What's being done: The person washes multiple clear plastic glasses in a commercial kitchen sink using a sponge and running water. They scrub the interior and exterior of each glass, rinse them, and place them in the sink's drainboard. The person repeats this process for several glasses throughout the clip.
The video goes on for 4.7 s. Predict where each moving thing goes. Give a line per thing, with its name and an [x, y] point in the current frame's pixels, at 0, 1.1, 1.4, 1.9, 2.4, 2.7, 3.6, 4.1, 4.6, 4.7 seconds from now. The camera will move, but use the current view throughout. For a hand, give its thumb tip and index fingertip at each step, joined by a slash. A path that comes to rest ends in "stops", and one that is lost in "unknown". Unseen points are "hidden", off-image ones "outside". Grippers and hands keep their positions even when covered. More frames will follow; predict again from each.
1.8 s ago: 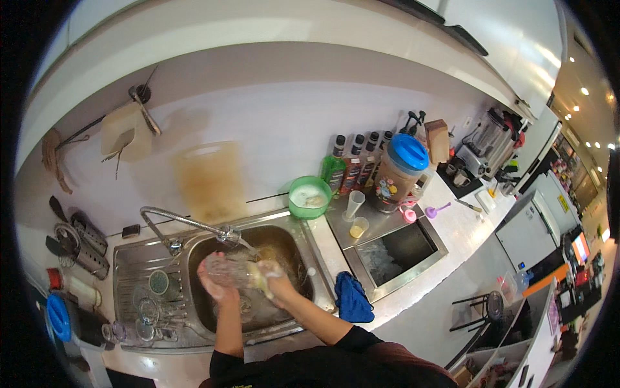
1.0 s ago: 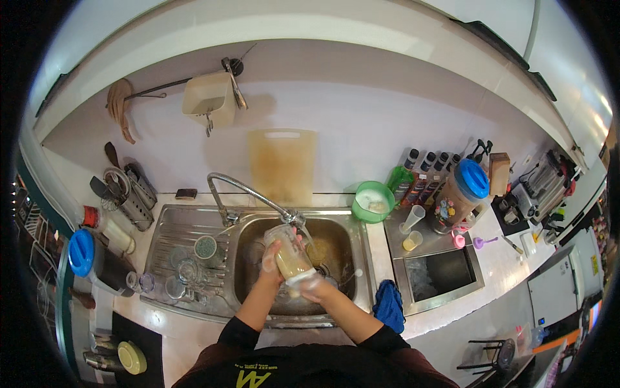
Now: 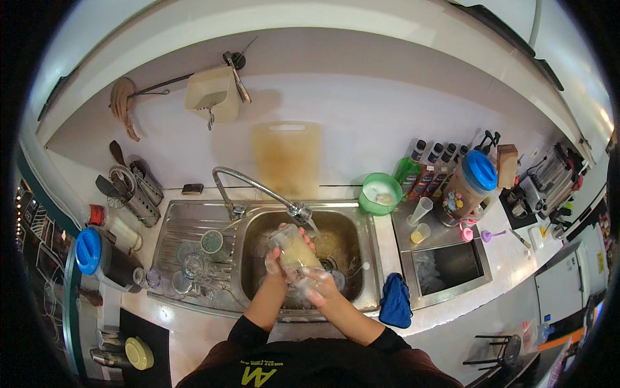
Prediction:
yellow sponge: [299, 257] [301, 267] [351, 238] [341, 240] [359, 276] [331, 287] [313, 277] [299, 281] [338, 263] [339, 265]
clear faceted glass: [294, 253] [289, 256] [326, 268] [324, 259] [328, 285] [315, 296] [319, 278] [320, 269] stops
tall clear glass: hidden hidden hidden [286, 281] [286, 281] [288, 283] [294, 250] [283, 237] [306, 264] [305, 257]
left hand: [282, 246]/[293, 225] [257, 246]/[283, 232] [307, 256]/[328, 252] [328, 265]/[313, 241] [307, 297]/[301, 289] [292, 297]/[293, 291] [281, 245]/[277, 240] [265, 226]/[279, 224] [291, 247]/[310, 249] [276, 239]/[295, 236]
right hand: [306, 270]/[298, 246] [297, 280]/[294, 259] [336, 233]/[337, 238] [326, 259]/[327, 242] [339, 283]/[344, 277] [325, 288]/[332, 289] [306, 287]/[307, 286] [300, 288]/[300, 283] [331, 265]/[331, 256] [333, 267]/[333, 257]

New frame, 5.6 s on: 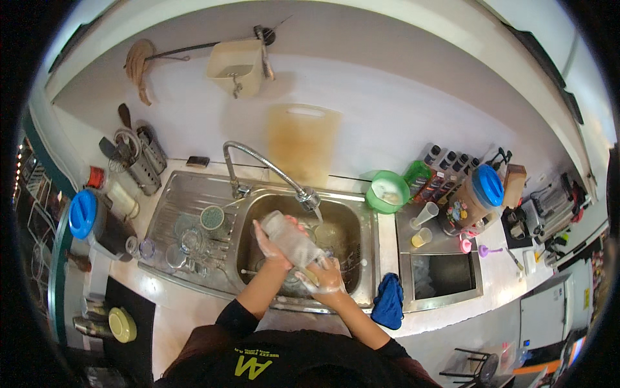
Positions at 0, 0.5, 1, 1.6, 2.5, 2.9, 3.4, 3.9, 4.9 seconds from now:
yellow sponge: [311, 275] [356, 254] [348, 264] [340, 272] [341, 270] [344, 269] [339, 272] [340, 264] [334, 257]
clear faceted glass: [319, 259] [319, 259] [320, 260] [322, 260] [310, 260] [290, 218] [275, 208] [272, 216] [272, 216]
tall clear glass: [290, 240] [344, 283] [340, 271] [328, 279] stops
purple-tinted glass: [262, 229] [262, 229] [262, 229] [262, 229] [262, 229] [262, 229] [261, 230] [259, 231] [310, 240]
left hand: [265, 221]/[292, 219] [344, 262]/[351, 265] [337, 270]/[330, 251] [312, 262]/[307, 254] [312, 273]/[317, 268] [291, 242]/[295, 235] [271, 219]/[274, 216] [255, 246]/[256, 243] [275, 219]/[298, 217]
right hand: [297, 276]/[301, 261] [343, 254]/[350, 248] [344, 269]/[341, 261] [335, 276]/[337, 272] [337, 284]/[342, 272] [339, 284]/[342, 275] [334, 272]/[337, 270] [335, 266]/[345, 261] [341, 258]/[334, 250]

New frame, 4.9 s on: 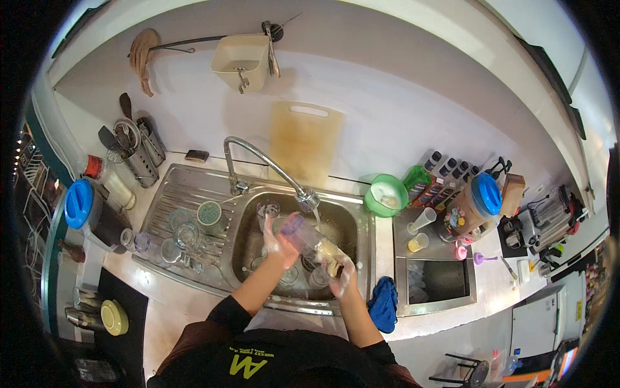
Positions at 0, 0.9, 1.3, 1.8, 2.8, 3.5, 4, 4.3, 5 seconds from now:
yellow sponge: [329, 255] [311, 254] [347, 233] [338, 241] [397, 201] [385, 198] [356, 207] [337, 223] [303, 248]
purple-tinted glass: [305, 238] [307, 240] [325, 266] [302, 253] [267, 200] [281, 198] stops
clear round glass: [325, 233] [325, 233] [325, 233] [325, 233] [325, 233] [320, 240] [320, 234] [320, 238] [303, 239]
left hand: [272, 215]/[295, 214] [277, 219]/[308, 221] [324, 251]/[325, 249] [300, 234]/[322, 250] [271, 214]/[260, 199] [316, 256]/[318, 254] [323, 228]/[323, 232] [316, 214]/[324, 219] [304, 218]/[291, 200]
right hand: [337, 257]/[329, 248] [299, 264]/[311, 237] [331, 233]/[344, 232] [331, 229]/[328, 225] [393, 209]/[401, 203] [380, 201]/[386, 199] [360, 216]/[359, 205] [331, 221]/[324, 225] [285, 251]/[289, 240]

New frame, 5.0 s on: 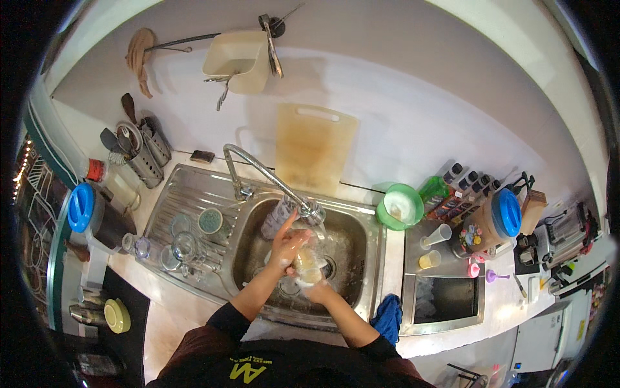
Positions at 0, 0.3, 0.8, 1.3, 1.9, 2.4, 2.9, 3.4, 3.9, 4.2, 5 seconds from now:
yellow sponge: [307, 265] [333, 251] [315, 258] [314, 261] [351, 264] [344, 258] [344, 265] [335, 263] [333, 268] [359, 265] [351, 270]
clear round glass: [307, 256] [330, 245] [314, 255] [309, 262] [349, 244] [339, 246] [332, 245] stops
short clear glass mug: [306, 249] [306, 249] [306, 249] [306, 249] [306, 249] [311, 256] [324, 263] [324, 254] [334, 258] [337, 274] [339, 270]
left hand: [309, 234]/[298, 213] [329, 224]/[307, 199] [300, 247]/[314, 233] [297, 244]/[315, 240] [343, 268]/[324, 247] [316, 271]/[316, 267] [321, 245]/[317, 253] [318, 235]/[323, 236] [324, 248]/[328, 239] [335, 253]/[343, 262] [345, 278]/[342, 255]
right hand: [288, 268]/[294, 255] [320, 248]/[320, 244] [313, 261]/[311, 249] [301, 265]/[302, 255] [352, 255]/[351, 256] [340, 251]/[337, 252] [339, 252]/[334, 254] [343, 252]/[337, 256] [326, 265]/[328, 252] [343, 260]/[347, 260] [342, 271]/[343, 268]

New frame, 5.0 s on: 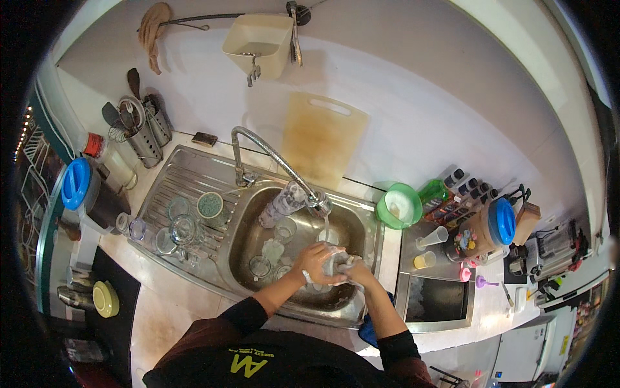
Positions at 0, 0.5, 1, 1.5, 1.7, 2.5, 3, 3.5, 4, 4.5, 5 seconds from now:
yellow sponge: [346, 265] [348, 256] [349, 247] [351, 239] [348, 250] [334, 261] [328, 254] [306, 254] [319, 287] [352, 243] hidden
short clear glass mug: [335, 264] [332, 225] [307, 227] hidden hidden hidden hidden hidden hidden [308, 230] [308, 230]
clear tumbler: [284, 229] [284, 229] [292, 234] [333, 227] [337, 232] [322, 261] [311, 249] [309, 266] [305, 267] [331, 286] [315, 271]
left hand: [342, 271]/[341, 249] [300, 243]/[298, 233] [296, 249]/[297, 238] [330, 240]/[328, 233] [328, 222]/[318, 209] [303, 224]/[322, 230] [287, 216]/[297, 216] [298, 231]/[311, 226] [283, 231]/[305, 227] [336, 253]/[342, 257] [327, 274]/[323, 240]
right hand: [337, 265]/[338, 262] [337, 226]/[342, 216] [314, 224]/[313, 216] [344, 233]/[342, 229] [345, 237]/[339, 238] [339, 250]/[334, 248] [322, 260]/[327, 249] [297, 270]/[299, 243] [309, 281]/[311, 263] [342, 255]/[350, 247] [330, 258]/[326, 253]

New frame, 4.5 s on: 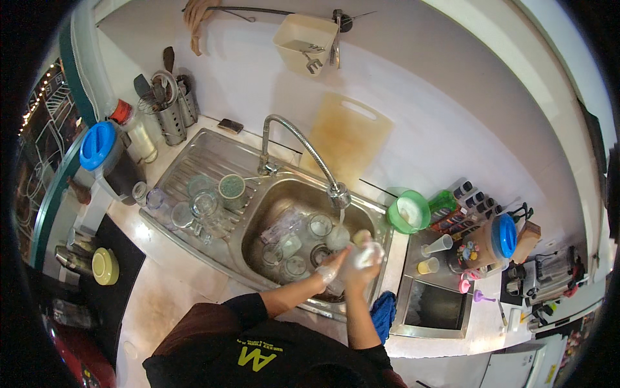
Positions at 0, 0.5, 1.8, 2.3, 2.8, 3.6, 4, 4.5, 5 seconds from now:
yellow sponge: [362, 240] hidden hidden [340, 285] stops
clear tumbler: [347, 269] [336, 252] hidden hidden hidden hidden hidden hidden [305, 239]
square clear glass: [289, 245] hidden [306, 243] [303, 264] [300, 255] [326, 219] [338, 235] [334, 236] [342, 214]
left hand: [345, 249]/[350, 254] [337, 266]/[337, 232] [310, 254]/[306, 226] [312, 244]/[316, 248] [314, 237]/[317, 253] [333, 230]/[325, 206] [338, 239]/[338, 217] [336, 227]/[340, 217] [342, 227]/[342, 202]
right hand: [352, 249]/[360, 243] [339, 253]/[335, 248] [313, 245]/[311, 246] [340, 281]/[339, 277] stops

